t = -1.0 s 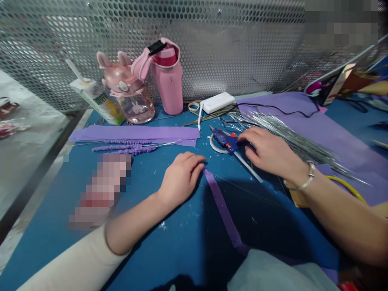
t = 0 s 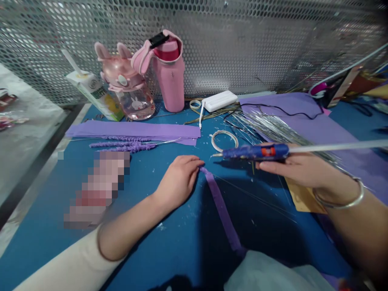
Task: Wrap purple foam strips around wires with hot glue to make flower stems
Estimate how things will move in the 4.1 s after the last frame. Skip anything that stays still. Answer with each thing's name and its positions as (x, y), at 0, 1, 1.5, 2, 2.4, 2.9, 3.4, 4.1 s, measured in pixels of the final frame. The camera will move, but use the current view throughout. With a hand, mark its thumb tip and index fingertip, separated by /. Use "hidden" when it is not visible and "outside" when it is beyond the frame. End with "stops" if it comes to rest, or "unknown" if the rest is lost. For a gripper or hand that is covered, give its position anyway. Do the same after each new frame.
blue hot glue gun: (236, 149) (239, 172) (238, 173) (241, 177) (241, 153) (226, 142) stops
left hand: (200, 166)/(207, 161) (204, 174)/(206, 173) (204, 174)/(206, 173) (204, 174)/(206, 173) (197, 172)/(206, 164) (200, 168)/(203, 162) (200, 168)/(204, 169) (201, 171)/(207, 170)

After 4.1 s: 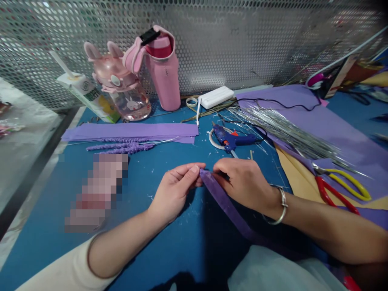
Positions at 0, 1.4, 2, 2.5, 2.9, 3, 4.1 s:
purple foam strip: (227, 205) (230, 202) (210, 173) (237, 195) (233, 192) (235, 187) (229, 186)
thin metal wire stem: hidden hidden (228, 141) (234, 146) (231, 145) (233, 147) (232, 142)
left hand: (200, 168)/(206, 167) (205, 174)/(207, 182) (204, 166)/(207, 167) (199, 174)/(202, 167) (199, 175)/(202, 167) (203, 179)/(207, 169) (212, 179)/(210, 190)
right hand: (210, 174)/(217, 178) (225, 183)/(214, 181) (216, 174)/(210, 182) (212, 177)/(204, 179) (212, 169)/(205, 170) (215, 160)/(212, 165) (214, 167)/(211, 175)

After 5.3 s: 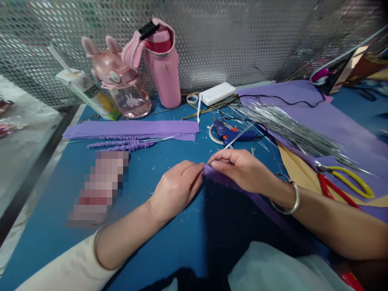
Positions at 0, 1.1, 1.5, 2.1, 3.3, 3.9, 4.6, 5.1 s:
blue hot glue gun: (227, 133) (227, 133) (227, 133) (227, 133) (234, 115) (240, 116) (226, 151) (226, 155)
purple foam strip: (227, 181) (219, 186) (222, 207) (222, 202) (223, 209) (227, 196) (228, 198) (227, 200)
thin metal wire stem: (232, 141) (231, 152) (224, 165) (222, 162) (228, 168) (220, 159) hidden hidden
left hand: (202, 176)/(207, 169) (203, 171)/(206, 172) (201, 171)/(202, 176) (197, 170)/(202, 170) (198, 176)/(205, 176) (189, 158)/(191, 154) (195, 171)/(198, 171) (195, 171)/(199, 171)
right hand: (210, 165)/(210, 170) (227, 197)/(229, 206) (264, 223)/(251, 209) (241, 137)/(230, 124) (242, 125)/(237, 109) (247, 124)/(238, 135) (237, 156)/(233, 158) (236, 159)/(237, 161)

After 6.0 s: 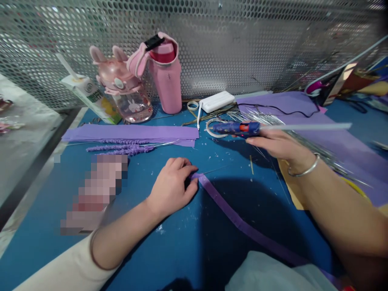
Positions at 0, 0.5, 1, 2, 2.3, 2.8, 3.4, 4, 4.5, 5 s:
blue hot glue gun: (238, 129) (226, 134) stops
purple foam strip: (225, 207) (226, 206) (218, 213) (228, 210) (225, 210) (225, 207) (210, 174) (233, 201) stops
thin metal wire stem: (215, 169) (223, 166) (209, 173) (266, 173) (266, 175) (212, 173) (219, 150) (229, 155) (229, 157) (232, 149)
left hand: (196, 178)/(199, 169) (198, 171)/(199, 166) (197, 168)/(200, 168) (203, 173)/(205, 175) (204, 178)/(208, 176) (196, 168)/(201, 162) (203, 172)/(205, 182) (197, 179)/(201, 168) (197, 180)/(201, 168) (204, 171)/(207, 184)
right hand: (247, 139)/(236, 132) (239, 140)/(229, 128) (213, 178)/(212, 177) (215, 178)/(220, 182) (212, 177)/(221, 181) (220, 170)/(215, 173) (219, 172)/(216, 165) (206, 178)/(204, 185) (206, 178)/(204, 183) (209, 170)/(208, 175)

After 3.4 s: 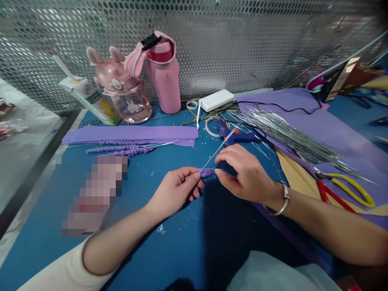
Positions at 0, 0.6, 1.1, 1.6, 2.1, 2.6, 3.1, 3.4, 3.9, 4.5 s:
purple foam strip: (209, 173) (233, 200) (232, 199) (234, 198) (236, 207) (235, 201) (236, 204) (233, 202) (237, 204) (234, 202)
thin metal wire stem: (218, 149) (228, 154) (229, 155) (232, 148) (236, 149) (233, 146) (231, 148) (234, 149) (225, 140) (233, 153)
left hand: (203, 172)/(205, 181) (197, 178)/(201, 167) (197, 180)/(201, 167) (204, 170)/(207, 184) (211, 185)/(206, 200) (198, 171)/(208, 174) (192, 168)/(201, 165) (201, 173)/(206, 176) (201, 172)/(201, 171) (201, 179)/(204, 175)
right hand: (218, 171)/(215, 164) (206, 178)/(204, 185) (206, 177)/(204, 182) (209, 170)/(208, 175) (207, 179)/(208, 183) (209, 168)/(209, 172) (206, 173)/(206, 176) (207, 170)/(206, 173) (205, 175)/(203, 176) (205, 180)/(206, 182)

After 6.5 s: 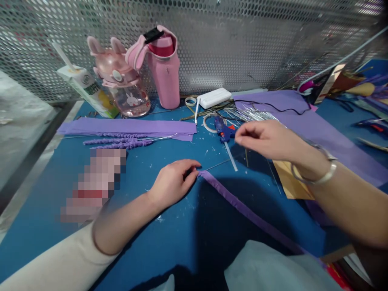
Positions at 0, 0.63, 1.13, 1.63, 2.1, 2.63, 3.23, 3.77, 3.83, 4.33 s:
blue hot glue gun: (224, 129) (234, 114) (235, 129) (226, 154) (224, 157) (223, 157) (230, 133) (222, 131) stops
purple foam strip: (229, 196) (226, 195) (223, 195) (222, 195) (222, 195) (222, 196) (222, 196) (222, 198) (222, 200) (215, 199)
thin metal wire stem: (223, 162) (221, 164) (220, 162) hidden hidden hidden (220, 166) (223, 171) (225, 171) (205, 165)
left hand: (198, 173)/(201, 167) (197, 177)/(201, 175) (195, 172)/(197, 170) (195, 169)/(197, 167) (195, 169)/(197, 168) (195, 169)/(197, 168) (194, 171)/(197, 166) (197, 172)/(199, 172) (199, 173)/(201, 174) (196, 157)/(196, 164)
right hand: (238, 146)/(235, 146) (238, 127)/(234, 111) (237, 140)/(234, 140) (234, 163)/(229, 161) (231, 164)/(223, 162) (230, 165)/(222, 160) (239, 141)/(226, 126) (233, 135)/(222, 124) (233, 135)/(222, 124) (218, 171)/(209, 164)

